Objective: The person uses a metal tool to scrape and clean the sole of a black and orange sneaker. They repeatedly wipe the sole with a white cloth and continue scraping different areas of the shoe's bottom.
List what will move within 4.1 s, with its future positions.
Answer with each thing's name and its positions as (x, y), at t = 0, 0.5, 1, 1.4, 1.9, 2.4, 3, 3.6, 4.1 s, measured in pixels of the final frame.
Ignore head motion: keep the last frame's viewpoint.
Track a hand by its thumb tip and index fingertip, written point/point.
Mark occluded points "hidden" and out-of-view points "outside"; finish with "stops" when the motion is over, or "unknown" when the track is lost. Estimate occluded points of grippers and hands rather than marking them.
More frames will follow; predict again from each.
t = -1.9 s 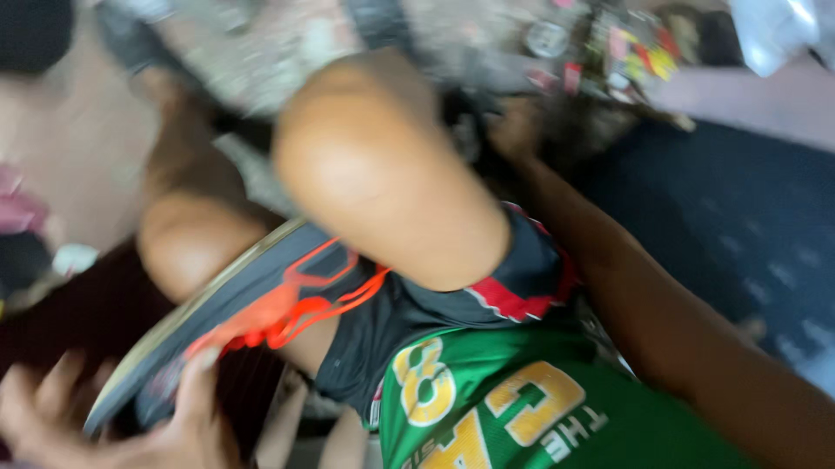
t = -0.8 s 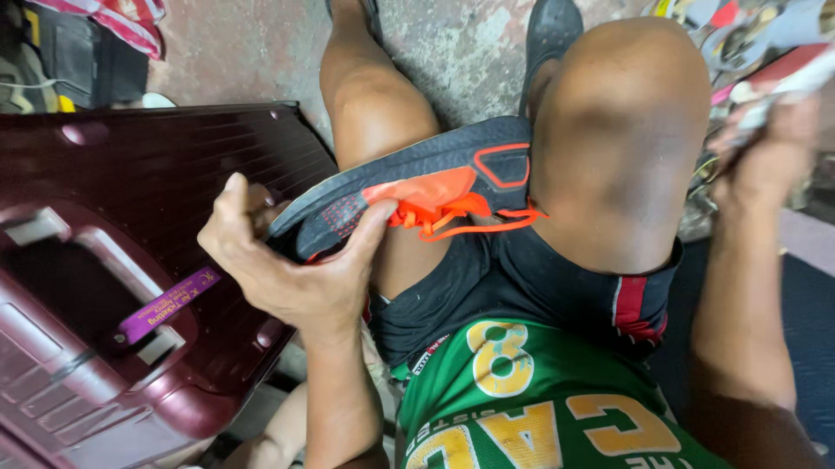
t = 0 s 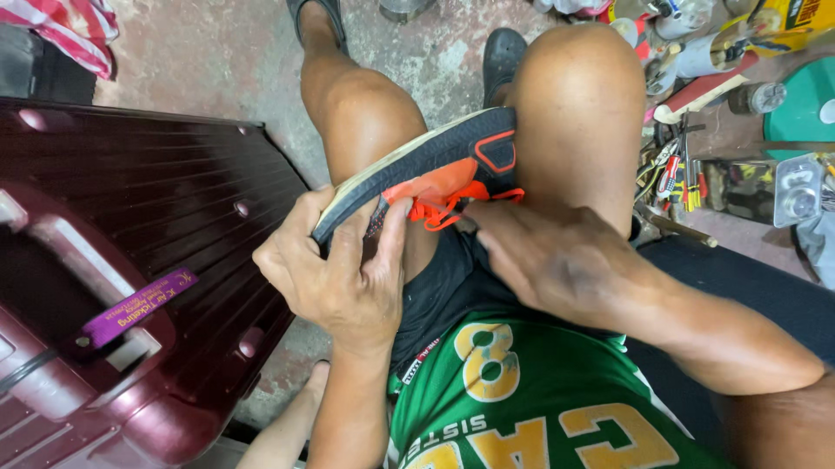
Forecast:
black and orange sneaker: (420, 173) (429, 168) (433, 165) (437, 168) (433, 167) (434, 165) (431, 168) stops
metal scraping knife: (465, 219) (442, 194) (441, 200) (446, 202) (442, 190) (429, 207) (434, 209) (431, 197) (423, 205)
right hand: (490, 246)/(475, 203) (473, 243)/(471, 212) (468, 245)/(457, 200) (467, 249)/(454, 199) (470, 248)/(466, 212) (468, 246)/(451, 214) (465, 247)/(449, 204) (459, 247)/(450, 213) (462, 243)/(452, 205)

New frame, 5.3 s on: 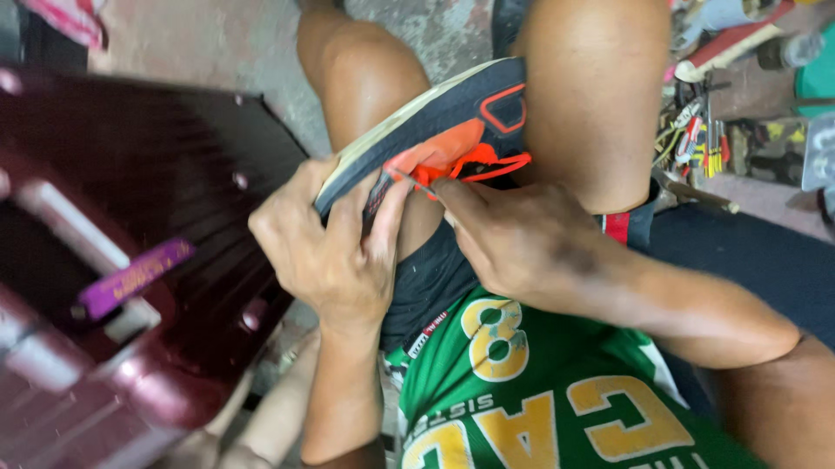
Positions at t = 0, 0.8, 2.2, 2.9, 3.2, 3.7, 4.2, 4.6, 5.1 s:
black and orange sneaker: (425, 137) (416, 175) (505, 77) (479, 91) (449, 96) (496, 72) (537, 140) (529, 156) (512, 152)
metal scraping knife: (417, 184) (460, 125) (799, 66) hidden hidden hidden hidden (591, 185) (525, 162)
left hand: (405, 178)/(368, 167) (405, 195)/(393, 188) (567, 147)/(528, 150) (533, 148)/(498, 113) (579, 121)/(560, 82) (550, 115)/(476, 30) (566, 165)/(507, 74) (511, 186)/(493, 91) (504, 177)/(480, 90)
right hand: (459, 222)/(434, 180) (430, 185)/(426, 113) (680, 86)/(695, 64) (574, 65)/(582, 61) (431, 118)/(435, 116) (333, 149)/(342, 150) (504, 92)/(488, 98) (589, 187)/(593, 157) (536, 173)/(549, 147)

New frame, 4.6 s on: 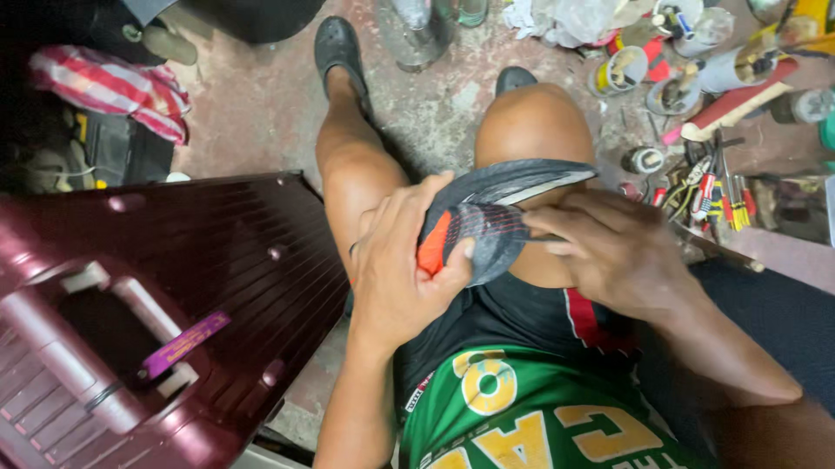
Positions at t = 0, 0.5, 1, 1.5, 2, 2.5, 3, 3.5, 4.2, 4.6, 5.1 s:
black and orange sneaker: (480, 219) (468, 215) (466, 198) (459, 204) (491, 229) (491, 233) (486, 224) (448, 181) (435, 178) (435, 192) (442, 185)
metal scraping knife: (548, 238) (487, 221) (521, 182) (631, 141) (594, 139) (609, 145) (609, 137) (557, 183) (543, 204) (510, 219) (499, 208)
left hand: (469, 243)/(444, 171) (464, 235)/(436, 169) (441, 211)/(430, 146) (423, 193)/(450, 166) (458, 228)/(481, 204) (459, 247)/(467, 198) (456, 241)/(458, 198) (423, 221)/(389, 176) (462, 234)/(465, 222) (474, 239)/(452, 212) (469, 225)/(459, 205)
right hand: (547, 239)/(546, 214) (497, 229)/(505, 208) (537, 198)/(536, 177) (599, 168)/(606, 155) (541, 158)/(576, 134) (548, 161)/(572, 160) (551, 165)/(570, 159) (497, 225)/(530, 204) (506, 230)/(526, 202) (525, 244)/(533, 242) (510, 236)/(524, 230)

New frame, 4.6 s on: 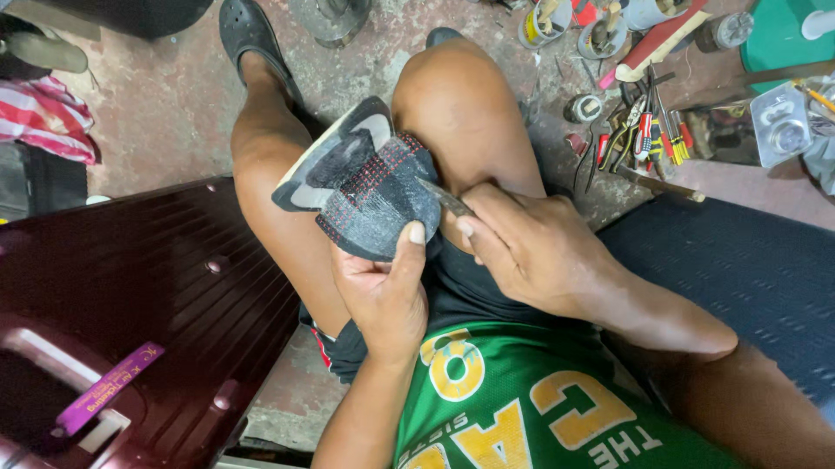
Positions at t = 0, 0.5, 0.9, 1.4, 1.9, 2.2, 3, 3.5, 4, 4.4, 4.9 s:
black and orange sneaker: (365, 182) (373, 174) (369, 171) (366, 169) stops
metal scraping knife: (447, 199) (436, 189) (435, 196) (450, 173) (439, 188) (438, 190) (441, 192) (433, 172) (439, 155) (447, 171) (441, 154)
left hand: (416, 226)/(388, 201) (409, 212)/(395, 192) (407, 199)/(388, 183) (423, 199)/(386, 175) (422, 201)/(388, 177) (425, 201)/(391, 179) (422, 200)/(392, 178) (420, 203)/(392, 178) (423, 203)/(394, 183) stops
right hand: (466, 223)/(475, 219) (452, 216)/(466, 208) (448, 223)/(463, 215) (472, 204)/(471, 182) (466, 220)/(469, 199) (463, 221)/(464, 199) (462, 214)/(456, 192) (471, 206)/(461, 181) (460, 172)/(488, 159) (457, 176)/(488, 161) (465, 177)/(493, 158)

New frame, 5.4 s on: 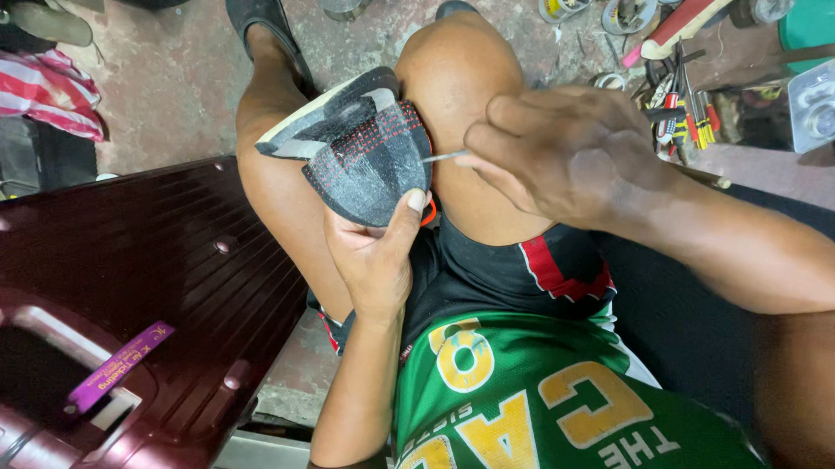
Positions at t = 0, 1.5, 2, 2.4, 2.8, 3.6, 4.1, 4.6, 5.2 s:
metal scraping knife: (446, 156) (439, 173) (439, 174) (439, 177) (423, 160) (438, 164) (440, 165) (437, 127) (418, 117)
right hand: (463, 170)/(493, 154) (455, 181)/(483, 165) (460, 183)/(492, 166) (447, 194)/(471, 176) (441, 182)/(475, 171) (458, 179)/(485, 163) (456, 174)/(483, 158) (466, 150)/(491, 135) (444, 136)/(467, 119)

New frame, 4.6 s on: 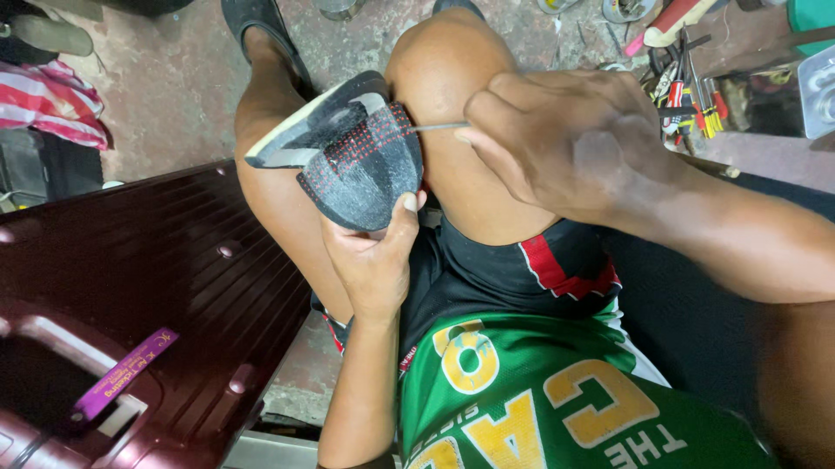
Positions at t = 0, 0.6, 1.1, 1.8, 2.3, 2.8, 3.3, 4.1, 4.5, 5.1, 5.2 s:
black and orange sneaker: (350, 151) (352, 153) (357, 155) (365, 154) (365, 149) (368, 146) (363, 148) (361, 145) (367, 147) (365, 144) (358, 147)
metal scraping knife: (441, 126) (422, 117) (423, 124) (352, 182) (364, 186) (372, 193) (360, 182) (361, 182) (371, 190) (371, 192) (360, 188)
right hand: (470, 150)/(496, 135) (448, 136)/(472, 119) (450, 142)/(471, 120) (389, 196)/(405, 179) (399, 201)/(410, 183) (408, 201)/(417, 181) (422, 201)/(410, 175) (418, 200)/(410, 177) (419, 196)/(407, 173) (413, 202)/(406, 181) (416, 203)/(413, 183)

